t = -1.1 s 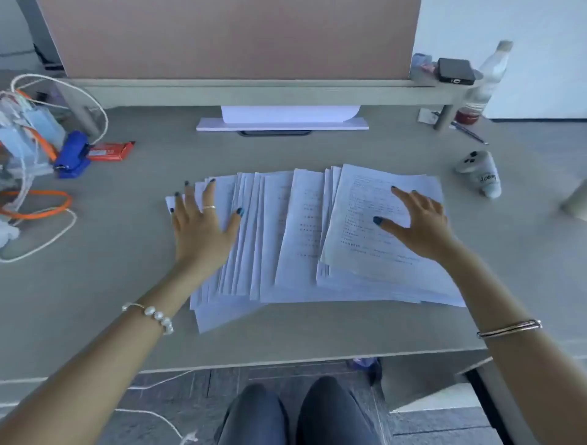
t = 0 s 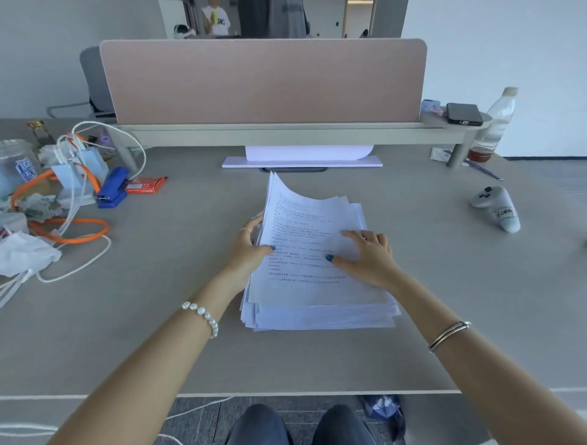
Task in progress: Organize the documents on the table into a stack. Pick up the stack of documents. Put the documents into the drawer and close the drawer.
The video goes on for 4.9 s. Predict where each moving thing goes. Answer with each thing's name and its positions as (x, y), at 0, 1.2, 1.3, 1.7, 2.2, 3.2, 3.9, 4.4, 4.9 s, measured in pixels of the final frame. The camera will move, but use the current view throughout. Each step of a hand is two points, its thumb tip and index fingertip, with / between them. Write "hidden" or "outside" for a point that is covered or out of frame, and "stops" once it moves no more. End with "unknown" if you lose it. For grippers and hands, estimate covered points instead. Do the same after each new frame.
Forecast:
stack of printed white documents: (314, 257) (340, 179) (341, 183) (436, 196) outside outside outside outside outside
left hand: (274, 248)/(267, 215) (301, 208)/(298, 205) (298, 205)/(299, 203) (375, 211)/(369, 204) outside outside outside outside outside
right hand: (330, 255)/(343, 229) (358, 214)/(362, 211) (369, 212)/(366, 210) (478, 230)/(480, 214) outside outside outside outside outside

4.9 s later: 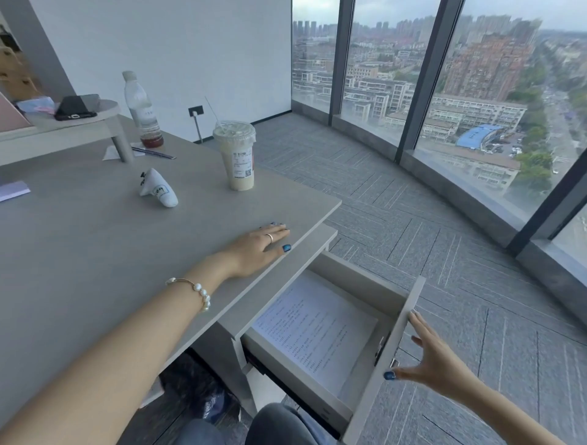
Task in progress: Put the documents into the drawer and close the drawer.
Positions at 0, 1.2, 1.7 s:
light gray desk drawer: (335, 338) (290, 299) (290, 296)
left hand: (286, 246)/(286, 229) (276, 241)/(281, 227) (271, 234)/(282, 228)
right hand: (385, 380)/(406, 306) (281, 297)/(314, 256) (285, 298)/(312, 260)

